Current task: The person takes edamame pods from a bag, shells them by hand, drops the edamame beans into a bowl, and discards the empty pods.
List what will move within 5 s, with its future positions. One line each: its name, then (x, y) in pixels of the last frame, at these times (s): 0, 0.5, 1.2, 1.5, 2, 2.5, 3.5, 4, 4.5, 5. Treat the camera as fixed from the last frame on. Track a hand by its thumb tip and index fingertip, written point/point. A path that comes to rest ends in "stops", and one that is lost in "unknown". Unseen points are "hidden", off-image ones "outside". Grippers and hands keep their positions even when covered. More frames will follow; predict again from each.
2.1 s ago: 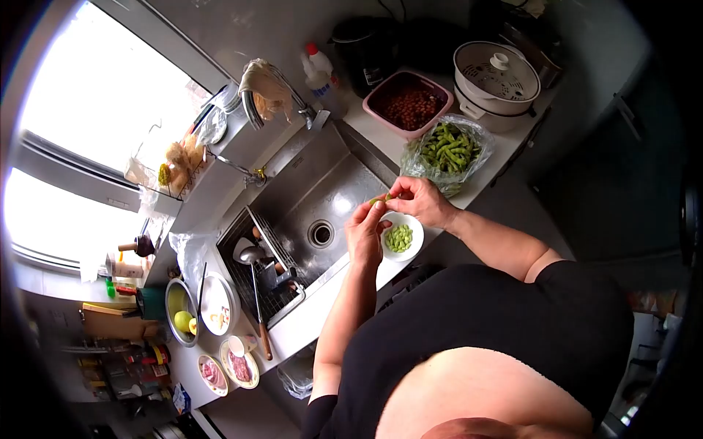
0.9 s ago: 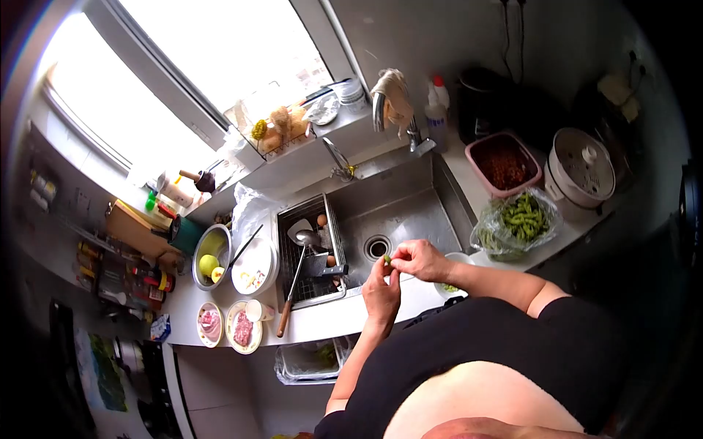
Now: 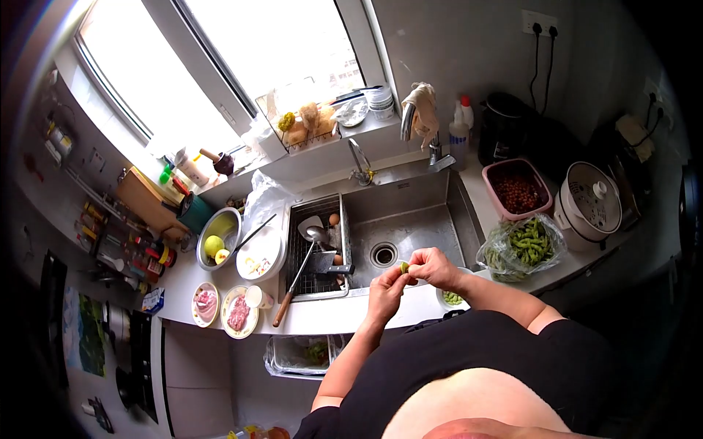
green edamame pod: (404, 268) (401, 279) (393, 291) (390, 295) (394, 292) (399, 291) hidden hidden hidden hidden
green edamame pod: hidden hidden hidden hidden hidden hidden hidden hidden (536, 233) (431, 266)
left hand: (408, 274)/(412, 272) (403, 280)/(409, 283) (400, 292)/(394, 290) (399, 293)/(396, 295) (394, 289)/(390, 288) (397, 293)/(390, 291) (297, 349)/(295, 352) (286, 327)/(290, 336) (355, 300)/(359, 303) (429, 279)/(429, 267)
right hand: (406, 271)/(410, 271) (405, 280)/(403, 274) (393, 300)/(403, 289) (395, 306)/(397, 296) (398, 298)/(399, 299) (402, 286)/(401, 292) (512, 245)/(512, 245) (539, 239)/(542, 238) (538, 232)/(542, 241) (431, 274)/(427, 277)

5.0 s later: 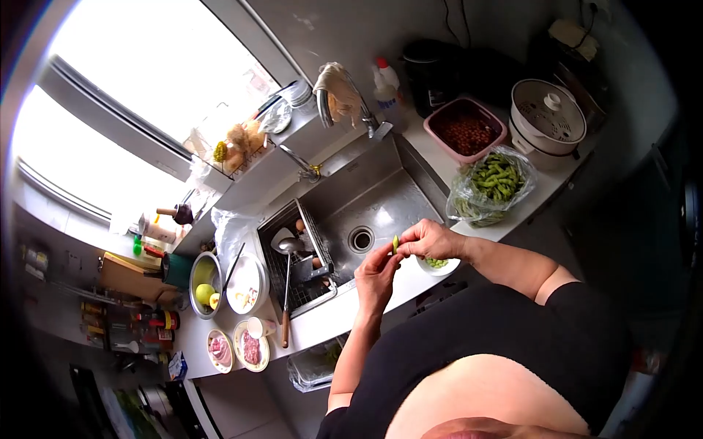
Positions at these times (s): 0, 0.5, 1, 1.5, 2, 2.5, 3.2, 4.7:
green edamame pod: (395, 243) (368, 261) (368, 260) (372, 267) (369, 274) (368, 287) (310, 364) hidden
left hand: (399, 256)/(395, 244) (374, 268)/(367, 266) (369, 267)/(372, 260) (374, 269)/(379, 269) (370, 279)/(370, 278) (375, 284)/(372, 285) (314, 362)/(309, 366) (378, 282)/(378, 275)
right hand: (398, 251)/(396, 255) (373, 264)/(375, 263) (369, 262)/(376, 262) (376, 267)/(374, 261) (368, 267)/(375, 270) (374, 298)/(374, 295) (431, 253)/(432, 250) (506, 182)/(510, 177)

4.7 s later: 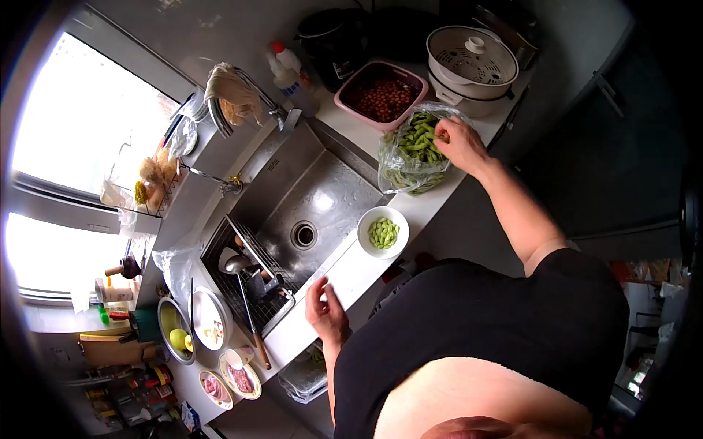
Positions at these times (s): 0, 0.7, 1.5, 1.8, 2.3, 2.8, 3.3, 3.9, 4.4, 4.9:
green edamame pod: (436, 136) (342, 244) (333, 250) (334, 255) (344, 270) (346, 282) (315, 273) (329, 265) (329, 278) (325, 285)
left hand: (327, 286)/(324, 279) (351, 254)/(344, 249) (336, 257)/(343, 252) (336, 259)/(338, 256) (342, 275)/(348, 277) (348, 283)/(354, 289) (315, 279)/(322, 275) (326, 275)/(329, 277) (320, 276)/(330, 281) (319, 279)/(319, 279)
right hand: (438, 142)/(442, 136) (350, 250)/(352, 246) (337, 252)/(342, 253) (340, 254)/(336, 250) (350, 265)/(352, 264) (352, 297)/(355, 277) (339, 264)/(339, 273) (330, 273)/(334, 271) (331, 283)/(337, 266) (333, 298)/(337, 287)

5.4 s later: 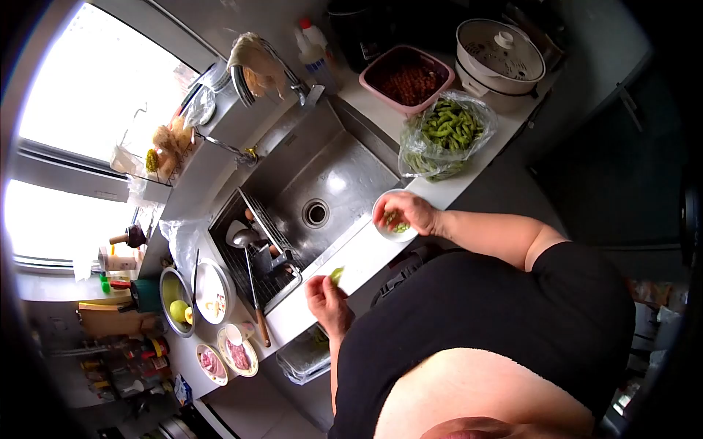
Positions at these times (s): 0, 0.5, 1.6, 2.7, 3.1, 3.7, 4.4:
green edamame pod: (336, 274) (297, 358) hidden hidden hidden hidden hidden
left hand: (326, 277)/(326, 279) (293, 360)/(295, 361) (294, 326)/(305, 327) (358, 249)/(350, 240) (353, 257)/(348, 253) (352, 253)/(348, 252) (345, 254)/(349, 252)
right hand: (386, 206)/(377, 218) (411, 172)/(399, 188) (452, 135)/(462, 127) (357, 246)/(356, 240) (355, 254)/(357, 251) (353, 250)/(356, 247) (352, 255)/(349, 247)

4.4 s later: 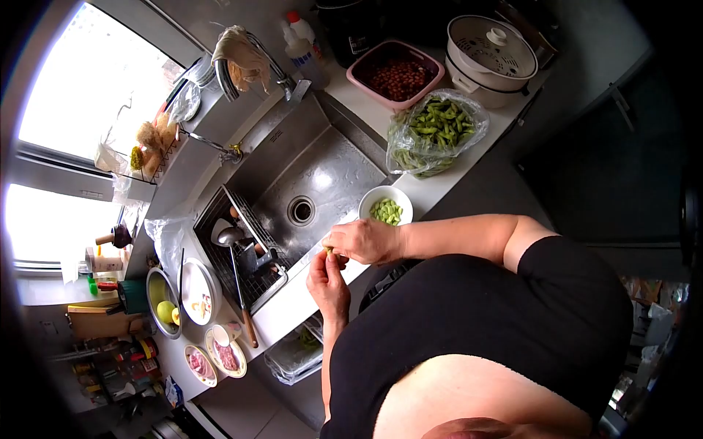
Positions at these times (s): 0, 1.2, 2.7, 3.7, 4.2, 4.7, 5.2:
green edamame pod: (328, 249) (338, 264) (327, 263) (329, 258) (288, 323) hidden hidden
left hand: (331, 254)/(335, 251) (338, 271)/(340, 270) (333, 271)/(324, 261) (336, 262)/(324, 257) (290, 332)/(286, 325) (285, 355)/(282, 352) (279, 322)/(276, 316)
right hand: (338, 254)/(335, 246) (338, 250)/(337, 257) (344, 233)/(338, 245) (335, 266)/(334, 261) (381, 194)/(365, 202) (449, 119)/(448, 118) (458, 122)/(465, 122)

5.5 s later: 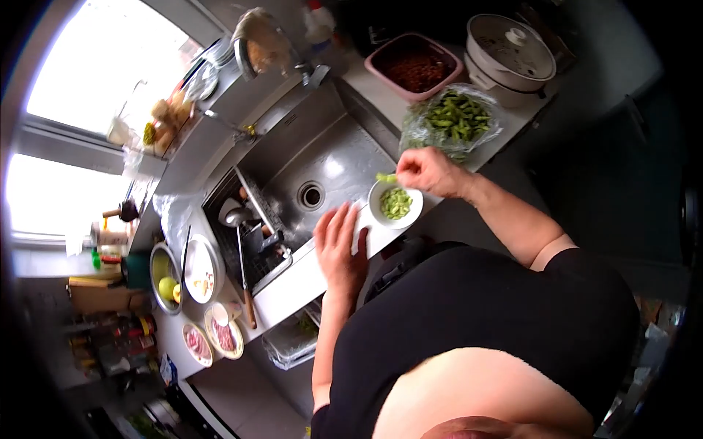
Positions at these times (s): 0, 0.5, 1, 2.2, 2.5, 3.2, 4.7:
green edamame pod: (387, 178) (325, 222) (320, 231) (332, 236) (322, 243) (323, 251) (282, 306)
left hand: (362, 231)/(356, 209) (341, 231)/(327, 219) (326, 238)/(321, 234) (332, 241)/(336, 237) (329, 242)/(319, 237) (327, 244)/(330, 247) (285, 312)/(280, 305)
right hand: (401, 178)/(402, 176) (332, 223)/(328, 223) (328, 238)/(331, 232) (328, 226)/(328, 228) (323, 247)/(332, 231) (331, 262)/(338, 261) (389, 169)/(381, 181)

